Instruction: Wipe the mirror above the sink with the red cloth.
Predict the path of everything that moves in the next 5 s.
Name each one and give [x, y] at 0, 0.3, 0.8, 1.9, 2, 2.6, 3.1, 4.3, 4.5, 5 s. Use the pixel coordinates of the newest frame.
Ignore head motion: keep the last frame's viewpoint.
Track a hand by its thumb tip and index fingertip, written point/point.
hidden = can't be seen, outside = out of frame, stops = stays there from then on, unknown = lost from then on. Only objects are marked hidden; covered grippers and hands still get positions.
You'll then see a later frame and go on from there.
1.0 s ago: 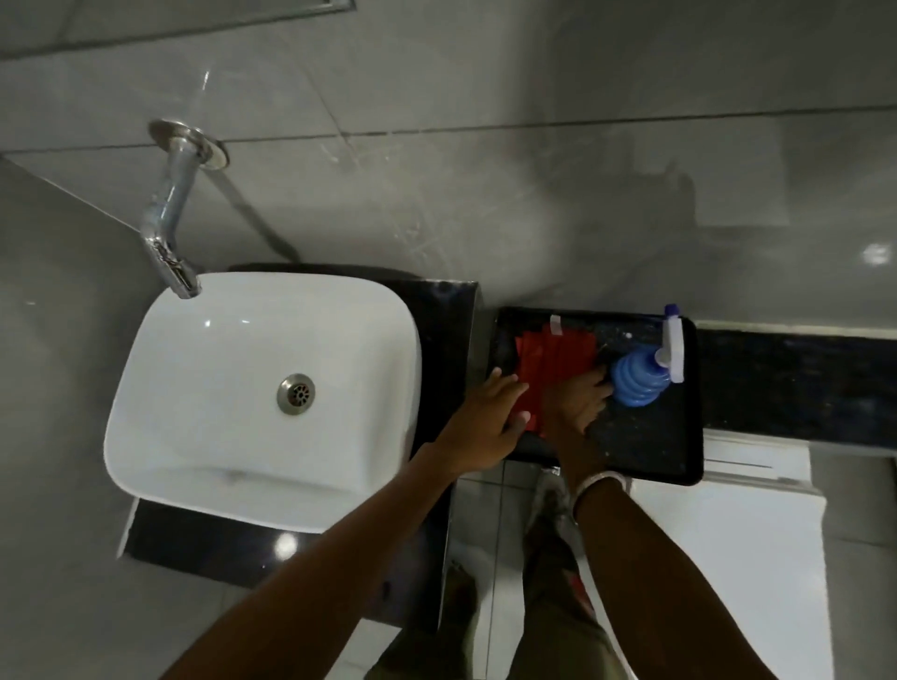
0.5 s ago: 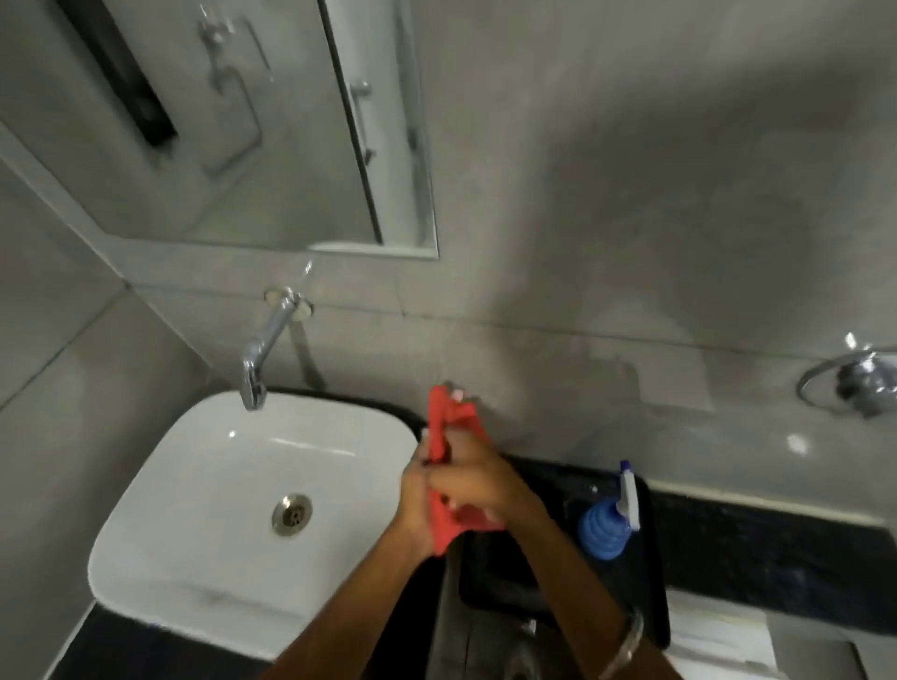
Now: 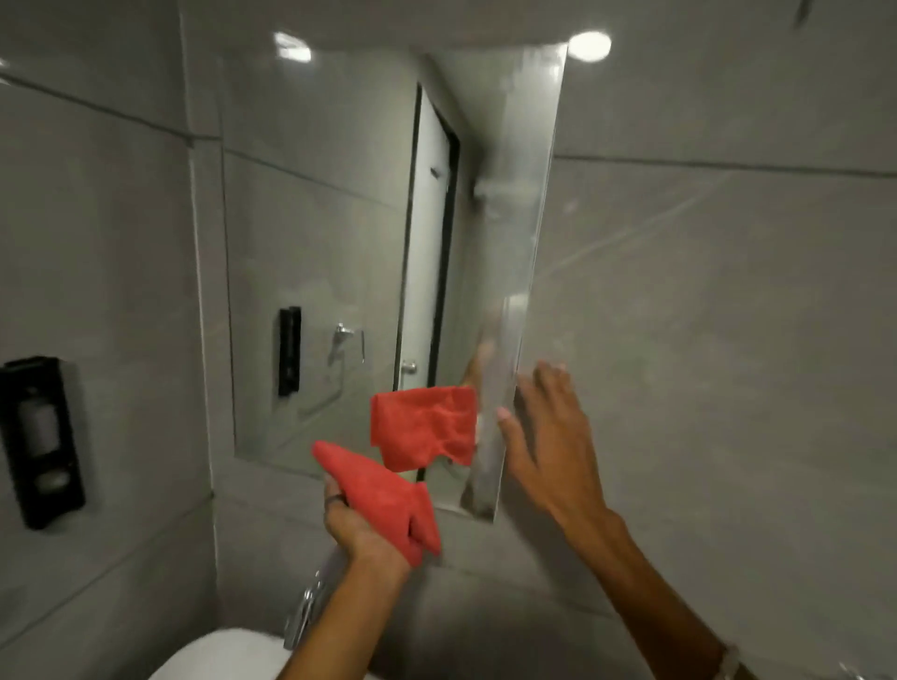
red cloth: [383, 499] [390, 314] [442, 121] [481, 384] [475, 429] [468, 455] [501, 154] [259, 179] [265, 270] [260, 431]
left hand: [344, 468]/[370, 464] [355, 287]/[327, 266] [487, 94]/[459, 30] [515, 425]/[529, 376] [506, 468]/[521, 423] [499, 483]/[512, 439] [556, 173]/[557, 100] [279, 150]/[245, 108] [283, 246]/[253, 206] [270, 412]/[237, 402]
right hand: [506, 409]/[522, 370] [577, 251]/[608, 198] [577, 239]/[605, 178] [571, 317]/[600, 264] [569, 324]/[594, 270] [566, 327]/[589, 273] [568, 238]/[596, 185] [518, 200]/[549, 138] [514, 239]/[553, 178] [505, 336]/[544, 288]

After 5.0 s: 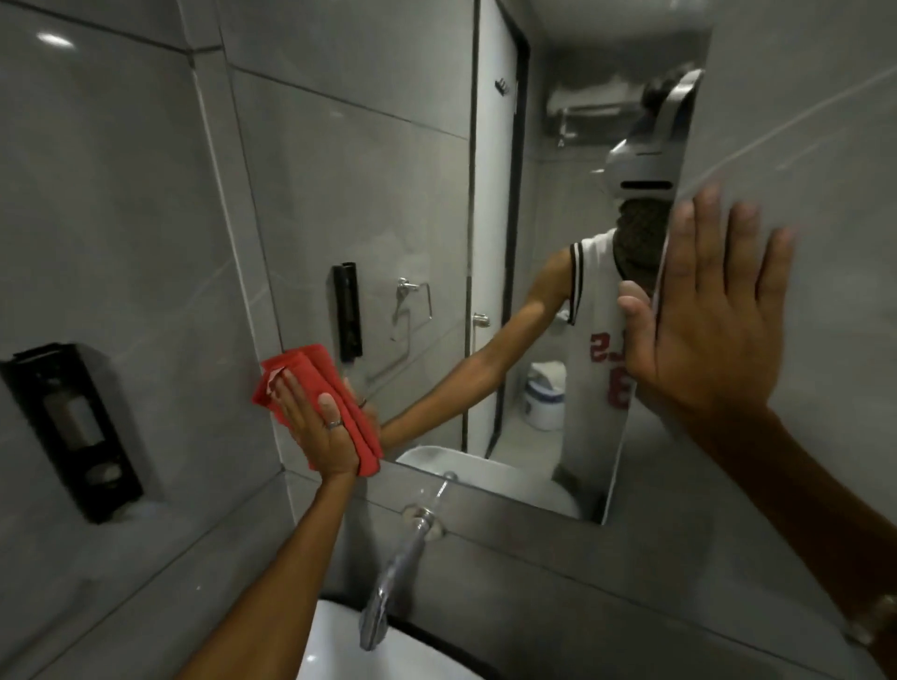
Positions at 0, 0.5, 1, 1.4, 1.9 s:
red cloth: [320, 408] [560, 455] outside [649, 66] [587, 539]
left hand: [324, 390]/[292, 377] [607, 447]/[556, 409] outside [748, 21]/outside [616, 552]/[599, 493]
right hand: [627, 285]/[699, 203] [699, 345]/[744, 255] [755, 223]/[840, 106] [795, 290]/[859, 188] [741, 546]/[705, 504]

